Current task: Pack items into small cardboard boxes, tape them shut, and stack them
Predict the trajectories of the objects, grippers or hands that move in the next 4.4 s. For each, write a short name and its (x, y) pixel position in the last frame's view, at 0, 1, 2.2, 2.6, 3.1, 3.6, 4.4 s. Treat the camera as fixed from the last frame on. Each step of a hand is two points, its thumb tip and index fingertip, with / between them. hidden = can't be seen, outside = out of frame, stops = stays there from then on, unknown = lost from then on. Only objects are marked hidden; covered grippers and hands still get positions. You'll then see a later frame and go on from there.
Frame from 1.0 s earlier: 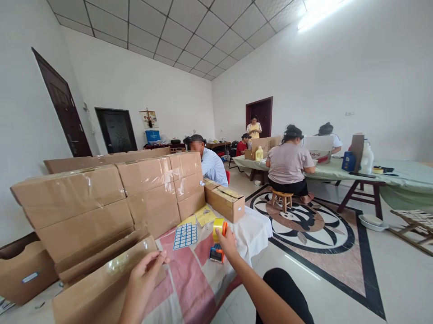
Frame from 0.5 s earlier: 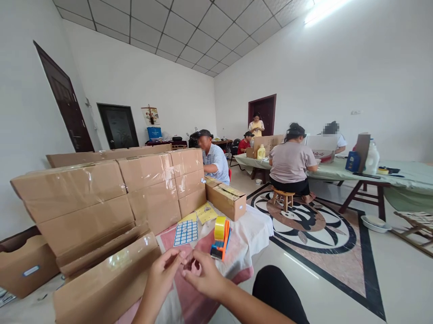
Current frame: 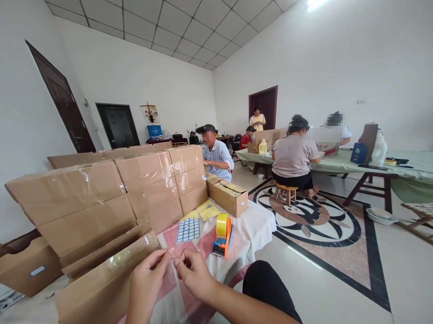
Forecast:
small cardboard box: (105, 283) (105, 283) (110, 281) (115, 277) (114, 281) (114, 281) (119, 278)
strip of clear tape: (173, 257) (164, 247) (160, 249) (160, 247) (151, 241) (135, 243) (135, 246)
left hand: (173, 251)/(170, 253) (161, 253)/(163, 253) (140, 257)/(130, 239) (146, 252)/(143, 244) (133, 252)/(137, 238) (142, 261)/(128, 239) (142, 264)/(143, 244)
right hand: (170, 260)/(180, 270) (165, 246)/(164, 245) (159, 249)/(159, 252) (159, 246)/(160, 250) (152, 238)/(154, 241) (137, 243)/(140, 243) (140, 241)/(142, 239)

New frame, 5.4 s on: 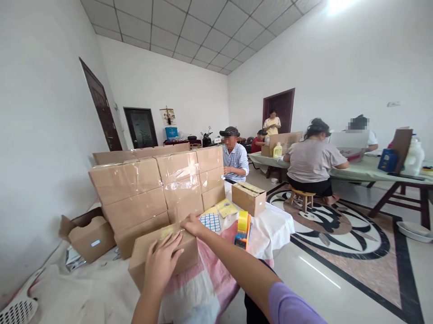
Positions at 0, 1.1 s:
small cardboard box: (164, 255) (295, 220)

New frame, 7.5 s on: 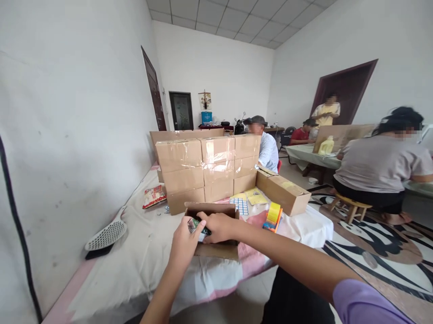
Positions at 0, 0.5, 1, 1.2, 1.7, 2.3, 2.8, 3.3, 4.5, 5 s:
orange and blue tape dispenser with yellow roll: (273, 218) (273, 218) (273, 218) (273, 218) (273, 218) (273, 218) (273, 218) (273, 218) (263, 217) (257, 225)
small cardboard box: (215, 230) (212, 227) (213, 243) (214, 242) (217, 243) (210, 226) (213, 227) hidden (213, 222) (212, 219)
small green and white product carton: (198, 228) (213, 227) (209, 239) (213, 243) (213, 239) hidden hidden hidden hidden hidden
left hand: (202, 219)/(196, 223) (190, 249)/(207, 238) (195, 268)/(214, 255) (192, 269)/(213, 256) (190, 273)/(213, 257) (187, 247)/(192, 230) (189, 225)/(182, 212) unknown
right hand: (204, 243)/(198, 217) (220, 232)/(217, 227) (224, 237)/(213, 231) (225, 238)/(215, 235) (226, 240)/(217, 231) (237, 197)/(234, 193) (240, 205)/(234, 197) (255, 210)/(254, 200) (263, 213)/(262, 211) (260, 218)/(257, 221)

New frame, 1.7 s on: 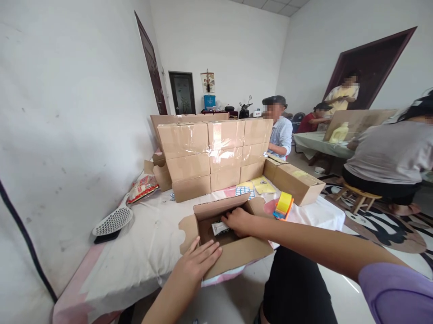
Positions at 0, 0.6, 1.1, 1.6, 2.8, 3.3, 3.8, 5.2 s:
orange and blue tape dispenser with yellow roll: (283, 207) (283, 207) (283, 207) (283, 207) (274, 207) (269, 217) (277, 208) (299, 203)
small cardboard box: (227, 234) (219, 217) (222, 217) hidden (224, 212) (222, 209) stops
strip of clear tape: hidden hidden hidden hidden hidden hidden (273, 232) (262, 273)
left hand: (200, 262)/(223, 249) (196, 237)/(201, 220) (196, 215)/(189, 201) unknown
right hand: (235, 230)/(225, 220) (249, 187)/(245, 182) (251, 195)/(244, 187) (267, 201)/(266, 191) (274, 204)/(273, 202) (273, 209)/(269, 212) (291, 201)/(280, 200) (302, 192)/(301, 195)

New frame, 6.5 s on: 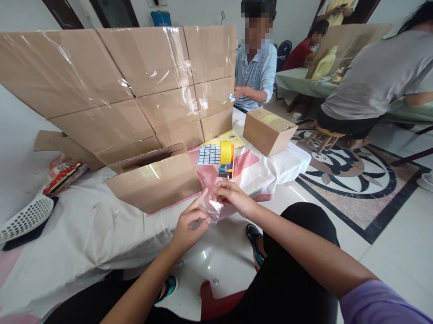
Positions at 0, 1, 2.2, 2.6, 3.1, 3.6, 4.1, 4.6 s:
strip of clear tape: (214, 203) (237, 165) (162, 149) (153, 152) (98, 132) (152, 154) (164, 155) (161, 154)
left hand: (210, 216)/(208, 227) (225, 229)/(225, 212) (148, 188)/(149, 175) stops
right hand: (213, 191)/(216, 195) (242, 160)/(240, 151) (152, 144)/(157, 149) (140, 146)/(148, 148) (61, 111)/(102, 120) (130, 138)/(140, 144) (149, 138)/(154, 143) (146, 141)/(154, 146)

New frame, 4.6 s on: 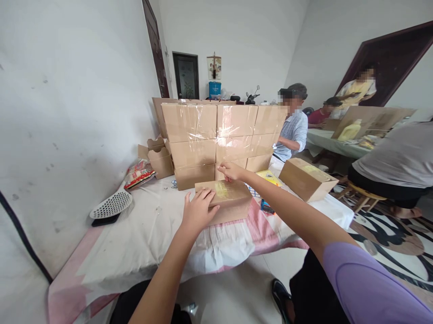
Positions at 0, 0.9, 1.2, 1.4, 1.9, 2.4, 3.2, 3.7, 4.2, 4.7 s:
left hand: (216, 204)/(217, 193) (227, 203)/(226, 185) (237, 200)/(242, 196) (237, 202)/(242, 197) stops
right hand: (217, 168)/(220, 173) (219, 167)/(221, 172) (219, 167)/(222, 172) (221, 164)/(223, 169) (219, 166)/(219, 170) (216, 168)/(216, 166) (214, 181)/(218, 180) unknown

